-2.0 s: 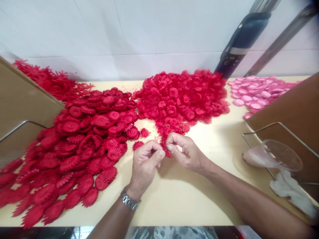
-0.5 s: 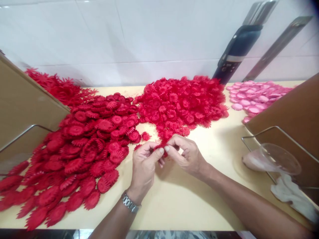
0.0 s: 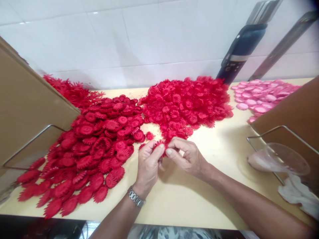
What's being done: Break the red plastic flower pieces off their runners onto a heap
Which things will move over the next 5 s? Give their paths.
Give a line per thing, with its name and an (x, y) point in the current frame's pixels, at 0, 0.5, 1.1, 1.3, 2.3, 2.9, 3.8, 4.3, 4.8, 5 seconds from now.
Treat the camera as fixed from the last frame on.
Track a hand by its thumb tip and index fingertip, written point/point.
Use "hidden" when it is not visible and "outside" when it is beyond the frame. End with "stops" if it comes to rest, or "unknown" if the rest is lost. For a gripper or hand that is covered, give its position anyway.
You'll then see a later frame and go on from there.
red flower piece stack: (161, 147) (166, 152) (166, 152) (165, 152) (164, 154) (164, 157) stops
left hand: (164, 144)/(160, 153) (166, 147)/(163, 161) (167, 155)/(165, 164) (165, 155)/(163, 166) (165, 158)/(166, 162) (165, 156)/(164, 153) (162, 154)/(157, 167) (161, 156)/(163, 167) (161, 161)/(160, 163) (160, 159)/(160, 160)
right hand: (169, 150)/(171, 157) (166, 154)/(170, 155) (172, 150)/(174, 156) (173, 149)/(175, 155) (171, 147)/(171, 152) (167, 151)/(169, 156) (165, 156)/(166, 159) (164, 159)/(168, 165) (166, 157)/(166, 163) (166, 157)/(165, 162)

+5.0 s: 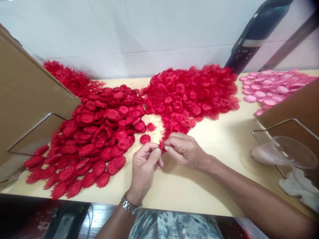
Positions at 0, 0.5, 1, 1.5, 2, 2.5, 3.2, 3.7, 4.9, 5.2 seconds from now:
red flower piece stack: (162, 147) (162, 150) (164, 153) (165, 153) (164, 151) (150, 146) (162, 147) (160, 145) (183, 151) (180, 152)
left hand: (161, 149)/(160, 150) (163, 151)/(160, 156) (164, 151)/(161, 162) (161, 153)/(161, 162) (158, 153)/(158, 160) (148, 147)/(146, 152) (163, 148)/(161, 148) (163, 142)/(159, 138) (183, 148)/(187, 144) (177, 146)/(182, 144)
right hand: (166, 147)/(166, 151) (167, 149)/(167, 154) (168, 151)/(172, 157) (169, 150)/(174, 158) (173, 146)/(177, 153) (182, 126)/(187, 135) (165, 148)/(167, 155) (279, 149)/(279, 139) (182, 171)/(177, 152) (189, 172)/(180, 157)

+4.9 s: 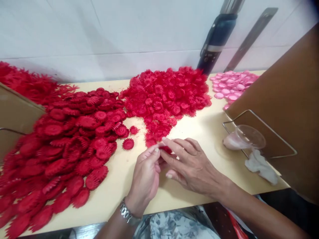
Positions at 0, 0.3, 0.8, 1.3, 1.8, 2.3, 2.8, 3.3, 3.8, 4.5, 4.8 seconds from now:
red flower piece stack: (164, 151) (162, 152) (162, 155) (163, 159) (164, 152) (161, 141) (158, 141) (161, 142) (162, 142) (162, 133) (164, 140)
left hand: (165, 148)/(168, 144) (158, 147)/(164, 145) (157, 148)/(161, 149) (161, 153)/(164, 155) (164, 144)/(166, 145) (156, 138)/(160, 140) (159, 140)/(157, 146) (162, 143)/(160, 143) (162, 142)/(160, 149) (156, 143)/(159, 137) (161, 144)/(164, 139)
right hand: (166, 171)/(160, 153) (172, 171)/(163, 158) (171, 156)/(168, 148) (163, 160)/(162, 157) (162, 150)/(165, 155) (162, 136)/(168, 148) (160, 135)/(166, 150) (163, 136)/(164, 143) (166, 135)/(168, 143) (171, 125)/(173, 133) (164, 133)/(168, 141)

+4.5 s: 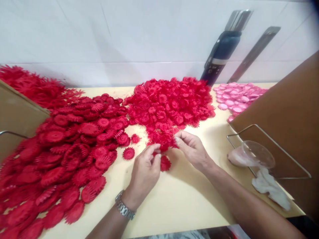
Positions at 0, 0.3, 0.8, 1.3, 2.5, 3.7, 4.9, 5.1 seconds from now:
red flower piece stack: (165, 145) (167, 153) (165, 155) (165, 155) (163, 162) (153, 161) (162, 164) (160, 165)
left hand: (158, 154)/(161, 148) (163, 157)/(166, 151) (163, 157)/(161, 163) (164, 156)/(165, 156) (161, 163)/(157, 164) (152, 157)/(151, 160) (161, 162)/(158, 165) (159, 160)/(157, 167)
right hand: (174, 137)/(176, 145) (168, 146)/(171, 154) (166, 153)/(168, 155) (166, 151)/(175, 159) (165, 163)/(171, 168) (172, 154)/(185, 162) (166, 160)/(165, 167) (167, 155)/(165, 162)

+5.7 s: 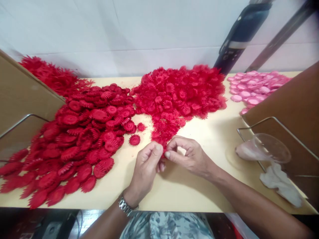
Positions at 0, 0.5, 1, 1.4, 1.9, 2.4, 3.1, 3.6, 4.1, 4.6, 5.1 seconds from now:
red flower piece stack: (163, 153) (156, 156) hidden hidden hidden hidden hidden hidden hidden hidden hidden
round red flower piece stack: (135, 140) (135, 140) (135, 140) (135, 140) (135, 140) (135, 140) (135, 143) (135, 144) (113, 148) (109, 153) hidden
bunch of loose red flower pieces: (164, 131) (164, 131) (160, 142) (154, 138) (161, 96) (172, 68) hidden hidden hidden hidden hidden
left hand: (160, 146)/(162, 158) (156, 154)/(154, 158) (149, 147)/(152, 134) (136, 149)/(142, 145) unknown
right hand: (166, 152)/(170, 157) (183, 131)/(185, 137) (164, 162)/(162, 128) (152, 146)/(151, 138) (171, 97)/(166, 102) (169, 66)/(169, 66) (138, 141)/(134, 139) (146, 138)/(146, 133) (173, 139)/(173, 144) (181, 151)/(181, 151) (152, 153)/(152, 131)

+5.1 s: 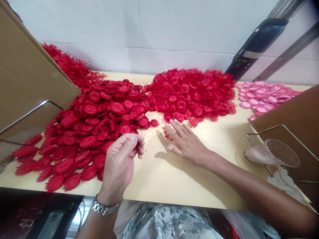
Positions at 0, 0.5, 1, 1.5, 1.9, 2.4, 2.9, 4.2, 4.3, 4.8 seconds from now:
round red flower piece stack: hidden hidden hidden hidden hidden hidden hidden (164, 141) (162, 140) (157, 135)
left hand: (137, 138)/(141, 141) (131, 143)/(136, 146) (121, 145)/(128, 149) (120, 148)/(126, 153) (126, 149)/(132, 154) (126, 149)/(132, 154) (142, 137)/(137, 158) (162, 132)/(168, 133) (158, 130)/(167, 131) (152, 126)/(158, 126)
right hand: (167, 148)/(166, 127) (175, 178)/(159, 155) (155, 190)/(138, 170) (164, 150)/(154, 135) (161, 153)/(153, 135) (176, 156)/(169, 137) (174, 139)/(170, 139) (178, 124)/(171, 120) (177, 127)/(167, 121) (164, 162)/(155, 143)

